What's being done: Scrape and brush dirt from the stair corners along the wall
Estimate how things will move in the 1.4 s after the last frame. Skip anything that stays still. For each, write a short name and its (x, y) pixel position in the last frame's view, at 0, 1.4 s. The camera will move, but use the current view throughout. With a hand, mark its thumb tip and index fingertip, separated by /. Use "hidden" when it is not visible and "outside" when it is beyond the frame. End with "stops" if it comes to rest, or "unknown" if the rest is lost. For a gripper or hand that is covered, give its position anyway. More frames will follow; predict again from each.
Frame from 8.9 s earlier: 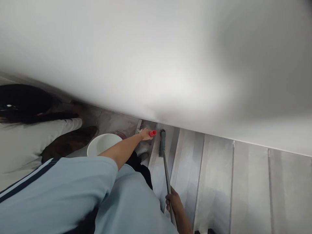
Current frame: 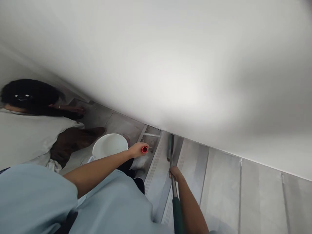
red-handled scraper: (146, 150) (157, 145)
green broom with metal handle: (173, 175) (202, 189)
left hand: (146, 152)/(148, 150) (155, 149)/(158, 148)
right hand: (168, 172)/(170, 169) (197, 188)/(198, 185)

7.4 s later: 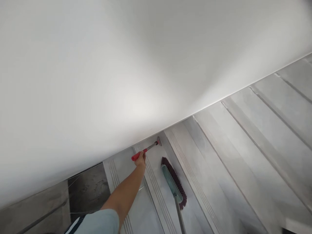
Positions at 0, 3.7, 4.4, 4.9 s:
red-handled scraper: (146, 150) outside outside outside
left hand: (143, 152)/(141, 153) outside outside outside

